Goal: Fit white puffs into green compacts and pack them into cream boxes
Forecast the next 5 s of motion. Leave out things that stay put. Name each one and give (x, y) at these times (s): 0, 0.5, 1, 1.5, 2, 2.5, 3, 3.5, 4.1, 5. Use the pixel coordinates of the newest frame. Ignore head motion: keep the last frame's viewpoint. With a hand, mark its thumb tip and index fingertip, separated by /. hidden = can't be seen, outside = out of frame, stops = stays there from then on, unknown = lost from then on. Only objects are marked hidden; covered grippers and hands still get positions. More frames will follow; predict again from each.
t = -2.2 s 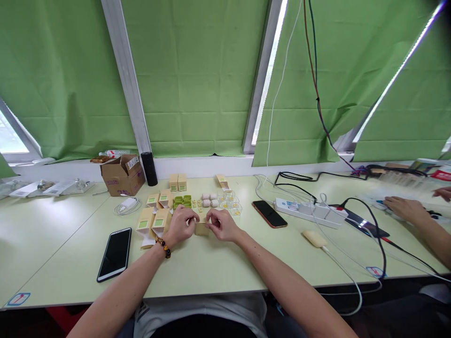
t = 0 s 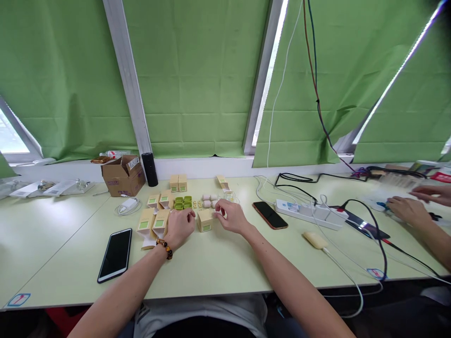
cream box with green label: (205, 221) (204, 220) (200, 184) (194, 184) (193, 183) (191, 180) stops
green compact base: hidden hidden hidden hidden hidden hidden hidden hidden (180, 215) (207, 210)
left hand: (189, 217)/(194, 219) (190, 217)/(195, 218) (192, 218)/(198, 220) (193, 219)/(199, 221) (193, 219)/(199, 221) (194, 218)/(199, 220) (195, 218)/(201, 221) (183, 211)/(188, 210) (175, 217)/(178, 218) (197, 216)/(202, 213)
right hand: (216, 214)/(217, 214) (212, 224)/(207, 216) (204, 184)/(202, 179) (199, 190)/(196, 185) (196, 193)/(193, 188) (191, 191)/(194, 186) unknown

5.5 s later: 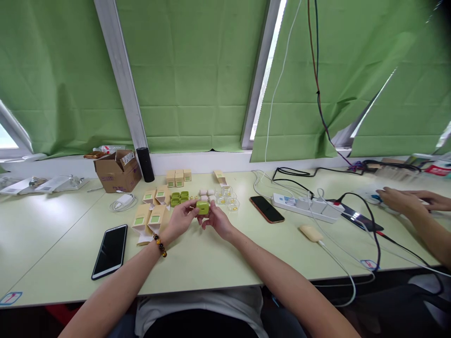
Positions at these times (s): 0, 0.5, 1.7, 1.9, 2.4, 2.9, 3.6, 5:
green compact base: (203, 208) (199, 204) (185, 197) (185, 198) (183, 197) (185, 199) (194, 206) (197, 214)
small gold metal fitting: hidden hidden hidden hidden hidden (207, 197) (201, 204) hidden
left hand: (199, 207)/(202, 204) (196, 202)/(196, 203) (182, 197)/(187, 192) (181, 198)/(187, 189) (179, 197)/(184, 188) (179, 193)/(187, 195) (187, 198)/(196, 205) (196, 207)/(195, 219)
right hand: (211, 200)/(197, 213) (204, 204)/(201, 207) (206, 219)/(199, 214) (202, 218)/(198, 213) (203, 212)/(196, 207) (209, 197)/(210, 198) (203, 206)/(202, 205) (201, 210)/(201, 216)

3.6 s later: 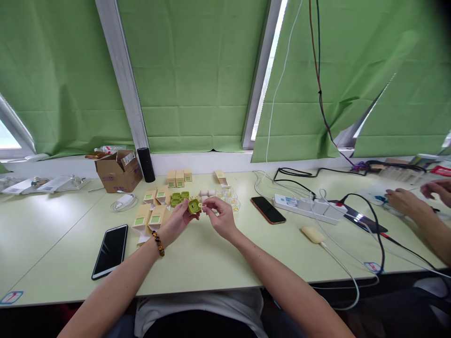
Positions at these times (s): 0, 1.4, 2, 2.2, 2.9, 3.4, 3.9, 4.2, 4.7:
left hand: (187, 198)/(197, 205) (196, 208)/(195, 219) (192, 200)/(191, 211) (195, 204)/(192, 212) (198, 207)/(195, 208) (196, 204)/(192, 209) (192, 211)/(193, 196) (197, 211)/(198, 198) (196, 210)/(197, 197)
right hand: (204, 206)/(203, 205) (201, 211)/(201, 216) (200, 215)/(197, 200) (197, 216)/(195, 203) (201, 212)/(201, 200) (200, 212)/(200, 200) (202, 211)/(201, 198) (202, 210)/(200, 198) (205, 210)/(197, 205)

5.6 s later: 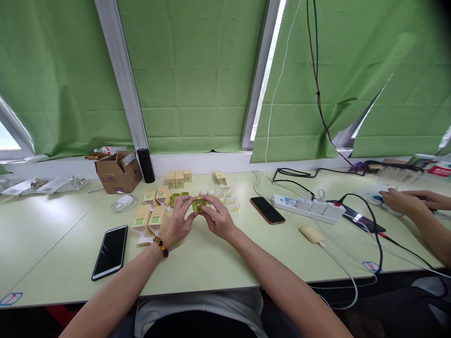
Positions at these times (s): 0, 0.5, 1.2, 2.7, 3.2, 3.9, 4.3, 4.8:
green compact base: (199, 205) (198, 205) (199, 205) (192, 200) (188, 199) (189, 199) (193, 202) (195, 204)
white puff: hidden hidden hidden (214, 209) (213, 209) (207, 198) (206, 201) (203, 203)
left hand: (195, 210)/(198, 197) (195, 211)/(198, 198) (195, 211)/(197, 195) (190, 200)/(191, 194) (183, 199)/(187, 195) (188, 202)/(187, 192) (196, 209)/(193, 195) (197, 213)/(194, 199)
right hand: (203, 212)/(197, 208) (203, 212)/(197, 208) (203, 211)/(200, 204) (226, 190)/(223, 194) (217, 211)/(213, 207) (210, 200)/(206, 194) (211, 198)/(206, 195) (202, 205)/(203, 201)

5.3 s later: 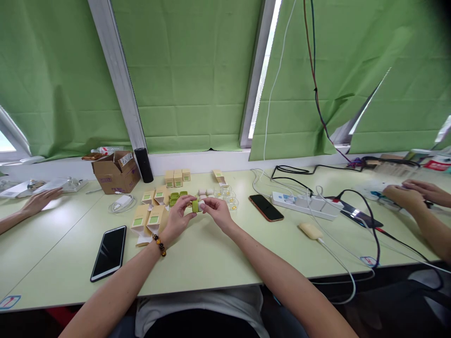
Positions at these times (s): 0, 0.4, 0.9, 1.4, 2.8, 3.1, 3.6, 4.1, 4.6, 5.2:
green compact base: (195, 207) (197, 207) (193, 205) (195, 210) (192, 207) (192, 207) (193, 206) (194, 207) (189, 202) (187, 202)
white puff: (202, 205) (202, 204) (199, 204) (196, 206) (195, 208) (195, 208) (195, 208) (196, 206) (189, 199) (187, 198)
clear plastic compact lid: (232, 205) (232, 205) (232, 205) (232, 205) (232, 205) (232, 205) (232, 205) (232, 205) (224, 207) (215, 209)
left hand: (196, 213)/(197, 200) (198, 213)/(197, 200) (200, 212)/(195, 196) (194, 206)/(199, 203) (199, 209)/(201, 200) (198, 207)/(200, 202) (196, 207)/(198, 202) (191, 203)/(196, 202) (186, 200)/(187, 196) (184, 200)/(185, 197)
right hand: (200, 205)/(200, 203) (201, 203)/(200, 204) (197, 206)/(199, 207) (195, 214)/(194, 201) (199, 212)/(194, 201) (197, 213)/(193, 199) (197, 212)/(193, 200) (197, 211)/(197, 199) (220, 203)/(216, 199) (220, 210)/(220, 212)

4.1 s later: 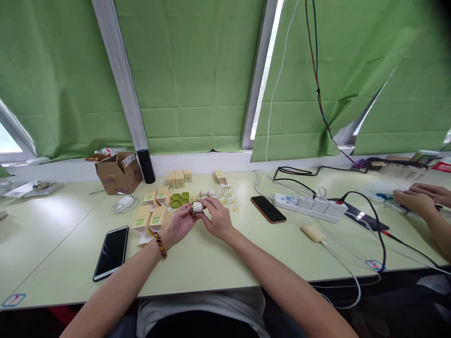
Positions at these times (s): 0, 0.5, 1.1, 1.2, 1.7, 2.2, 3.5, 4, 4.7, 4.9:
green compact base: (196, 208) (190, 203) (189, 203) (188, 202) (187, 201) (188, 202) (192, 201) (194, 203) (197, 205) (198, 205)
white puff: (197, 207) (190, 200) (189, 199) (188, 199) (187, 197) (188, 198) hidden hidden hidden hidden
clear plastic compact lid: (234, 206) (226, 208) (217, 210) (207, 208) (203, 201) (217, 205) (206, 206) (203, 212) stops
left hand: (193, 204)/(197, 203) (187, 201)/(189, 197) (186, 200)/(187, 197) (185, 200)/(187, 198) (184, 199)/(185, 198) (184, 200)/(186, 198) (194, 207)/(187, 193) (197, 209)/(191, 195) stops
right hand: (199, 212)/(198, 200) (222, 204)/(217, 200) (222, 212)/(221, 214) (212, 211)/(215, 212) (213, 200)/(209, 205) (219, 193)/(217, 204) (200, 212)/(203, 200) (197, 218)/(200, 205) stops

